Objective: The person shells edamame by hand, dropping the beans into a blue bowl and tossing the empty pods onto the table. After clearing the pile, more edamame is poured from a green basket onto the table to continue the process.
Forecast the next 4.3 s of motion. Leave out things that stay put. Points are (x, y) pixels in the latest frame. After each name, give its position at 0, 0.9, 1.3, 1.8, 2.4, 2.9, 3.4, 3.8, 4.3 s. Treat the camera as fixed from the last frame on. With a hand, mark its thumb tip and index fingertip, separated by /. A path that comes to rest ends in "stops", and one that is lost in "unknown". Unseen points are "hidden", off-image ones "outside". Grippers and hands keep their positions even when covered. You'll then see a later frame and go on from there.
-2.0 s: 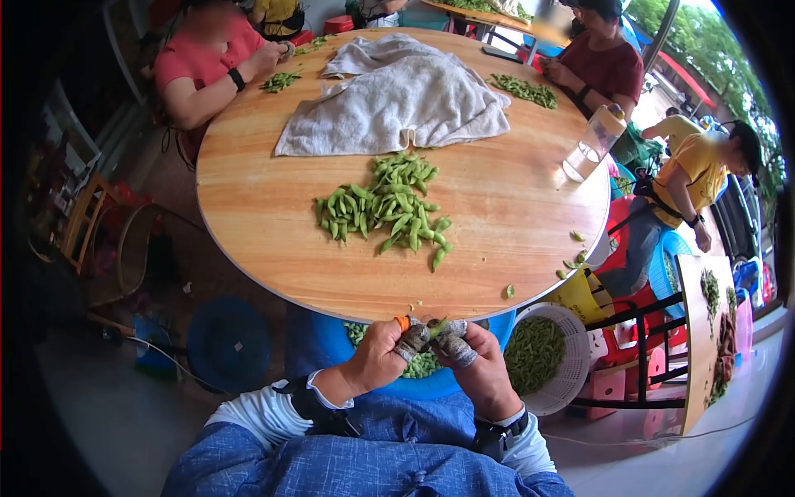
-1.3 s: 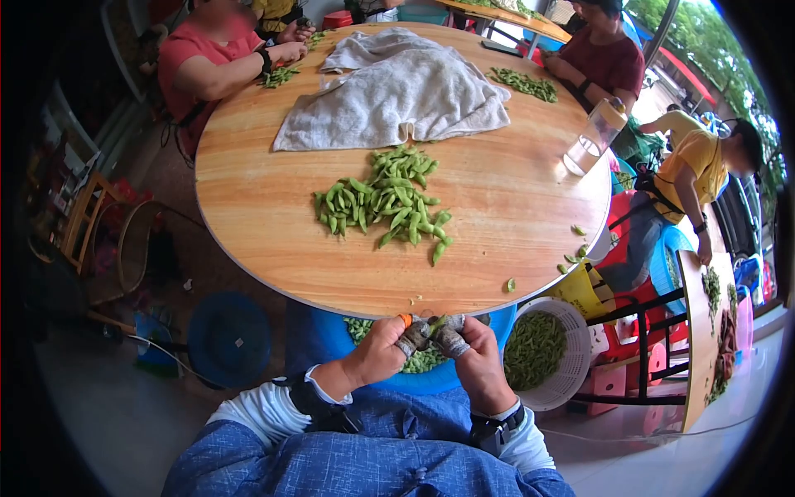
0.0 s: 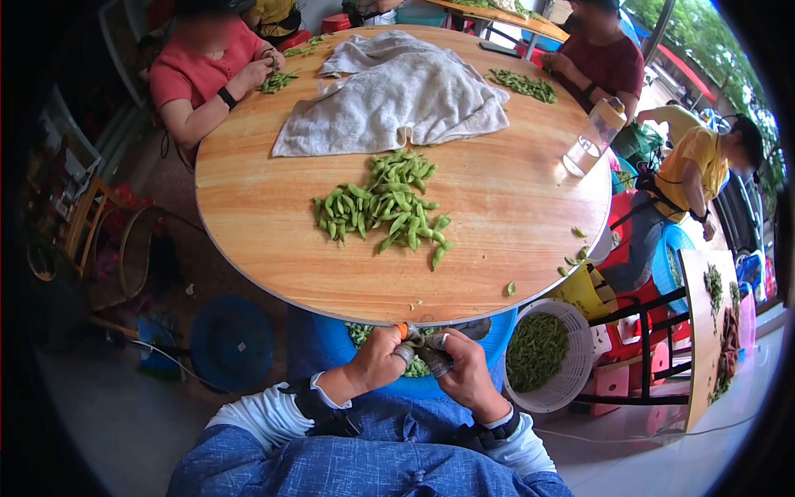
green edamame pod: (437, 257) (458, 295) (447, 322) (447, 325) (448, 337) (440, 334) (430, 334) (429, 338) (413, 346)
left hand: (412, 350)/(422, 338) (450, 301)/(458, 293) (420, 309)/(427, 309) (433, 336)/(445, 330) (430, 351)/(436, 349) (425, 343)/(434, 326) (411, 316)/(424, 334) (425, 346)/(428, 339) (401, 348)/(415, 343)
right hand: (434, 355)/(427, 344) (452, 331)/(450, 302) (457, 337)/(453, 313) (463, 338)/(452, 331) (459, 344)/(451, 337) (453, 342)/(439, 336) (439, 343)/(431, 328) (435, 347)/(426, 337) (419, 357)/(417, 351)

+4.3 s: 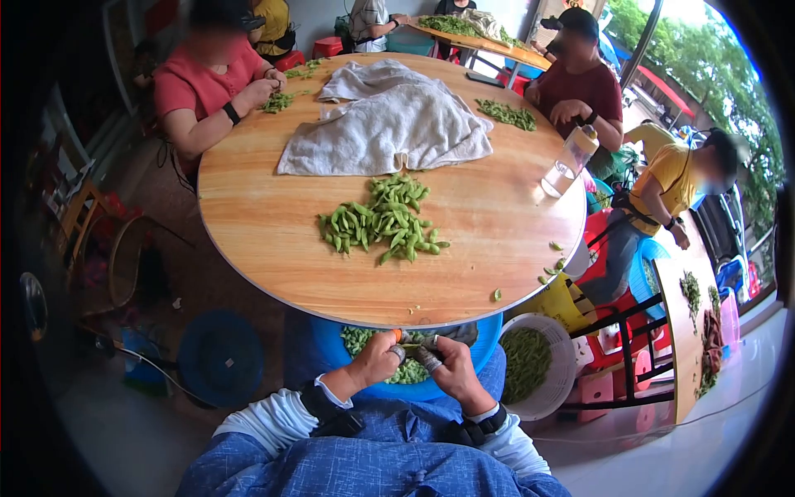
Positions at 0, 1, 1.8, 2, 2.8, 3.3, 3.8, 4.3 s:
green edamame pod: hidden (438, 257) (438, 294) (440, 300) (437, 306) (435, 310) (430, 309) (426, 318)
left hand: (402, 349)/(414, 344) (430, 264)/(430, 255) (433, 305)/(429, 294) (437, 315)/(435, 312) (405, 322)/(419, 307) (410, 327)/(421, 314) (426, 312)/(425, 312) (428, 325)/(427, 320)
right hand: (419, 355)/(417, 350) (499, 334)/(499, 319) (450, 292)/(441, 284) (453, 294)/(443, 283) (453, 305)/(440, 305) (449, 306)/(438, 304) (441, 312)/(433, 305) (437, 321)/(430, 317)

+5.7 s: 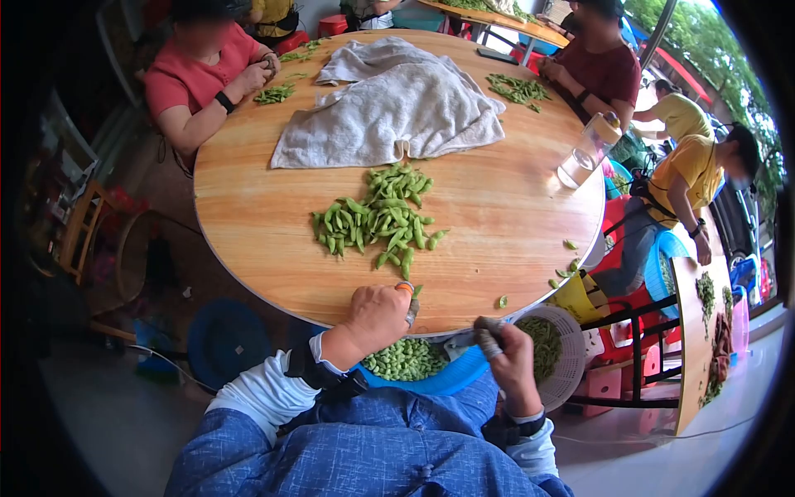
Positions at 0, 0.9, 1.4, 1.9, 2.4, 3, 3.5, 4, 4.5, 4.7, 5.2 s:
green edamame pod: (416, 292) (436, 323) (430, 321) (428, 328) (421, 338) hidden hidden hidden hidden hidden hidden
green edamame pod: (405, 268) (405, 268) (405, 268) (405, 268) (405, 268) (406, 275) (432, 323) (439, 320) stops
left hand: (418, 305)/(402, 298) (435, 332)/(427, 339) (415, 338)/(417, 329) (417, 326)/(419, 337) (418, 341)/(424, 342) (402, 271)/(404, 264) (422, 326)/(421, 314) (432, 325)/(429, 331) (433, 339)/(431, 337) (434, 340)/(434, 339) (421, 341)/(425, 320)
right hand: (479, 333)/(478, 324) (447, 332)/(438, 332) (437, 329)/(430, 323) (437, 338)/(431, 328) (427, 347)/(425, 339) (522, 335)/(525, 321) (446, 319)/(438, 304) (457, 329)/(450, 315) (451, 335)/(442, 326) stops

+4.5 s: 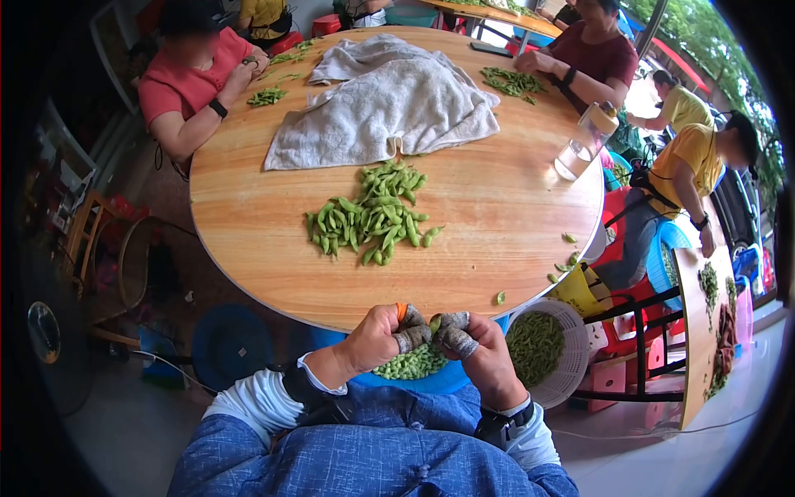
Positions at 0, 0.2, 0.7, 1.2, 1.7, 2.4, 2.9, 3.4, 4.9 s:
left hand: (427, 338)/(426, 336) (428, 339)/(429, 338) (416, 340)/(420, 319) (425, 330)/(428, 330) (417, 332)/(413, 322) (414, 341)/(429, 327) (405, 342)/(417, 319) (412, 341)/(418, 325) (429, 239)/(425, 236)
right hand: (446, 334)/(437, 325) (445, 333)/(436, 324) (442, 330)/(436, 318) (445, 340)/(439, 331) (438, 339)/(436, 326) (443, 329)/(438, 326) (438, 330)/(433, 327) (433, 333)/(428, 327) (519, 312)/(522, 300)

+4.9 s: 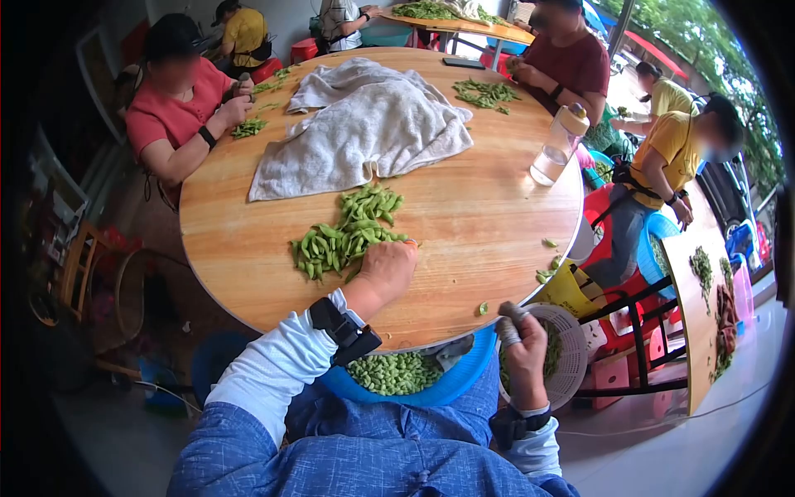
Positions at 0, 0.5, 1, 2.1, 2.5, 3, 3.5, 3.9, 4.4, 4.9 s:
green edamame pod: (411, 245) (414, 333) (414, 343) (408, 341) (417, 335) (412, 329) (413, 334) (412, 332) stops
left hand: (408, 257)/(403, 255) (405, 334)/(404, 342) (405, 344)/(402, 349) (396, 329)/(409, 347) (403, 349)/(407, 345) (395, 350)/(398, 340) (394, 356)/(401, 343) (404, 349)/(406, 341) (404, 349)/(403, 339) (399, 346)/(402, 331)
right hand: (501, 321)/(503, 308) (430, 342)/(418, 337) (426, 345)/(415, 346) (418, 348)/(409, 340) (426, 339)/(418, 333) (425, 339)/(415, 335) (416, 343)/(411, 342) (417, 346)/(410, 336) stops

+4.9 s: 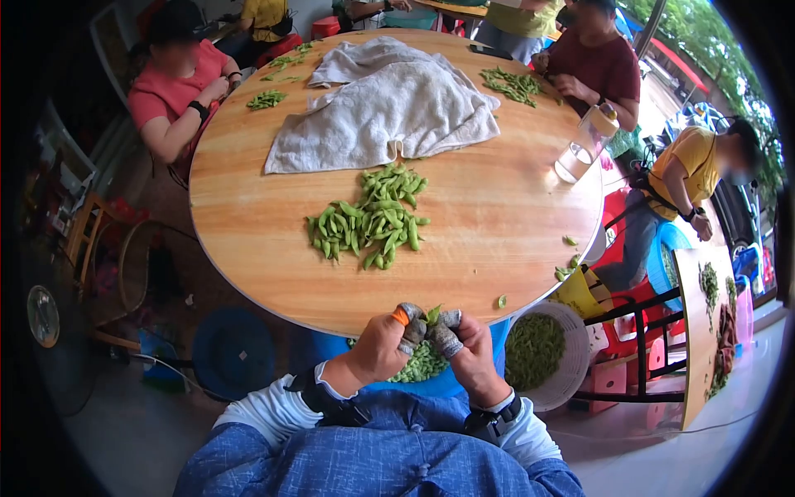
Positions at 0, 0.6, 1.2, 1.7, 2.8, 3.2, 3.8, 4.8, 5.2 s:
green edamame pod: (432, 316) (424, 317) (418, 313) (502, 274) (516, 273) stops
green edamame pod: hidden hidden hidden hidden (411, 265) (427, 310) (435, 316) stops
left hand: (417, 335)/(422, 319) (419, 318)/(423, 320) (415, 318)/(417, 316) (433, 367)/(442, 355) (413, 273)/(409, 267) (422, 307)/(421, 311) (425, 317)/(423, 320) (415, 320)/(421, 324) (419, 327)/(418, 329)
right hand: (434, 333)/(429, 324) (434, 339)/(430, 323) (430, 336)/(429, 321) (515, 289)/(522, 274) (456, 312)/(453, 297) (442, 316)/(433, 319) (447, 320)/(442, 322) (440, 325)/(430, 322) (441, 331)/(433, 326)

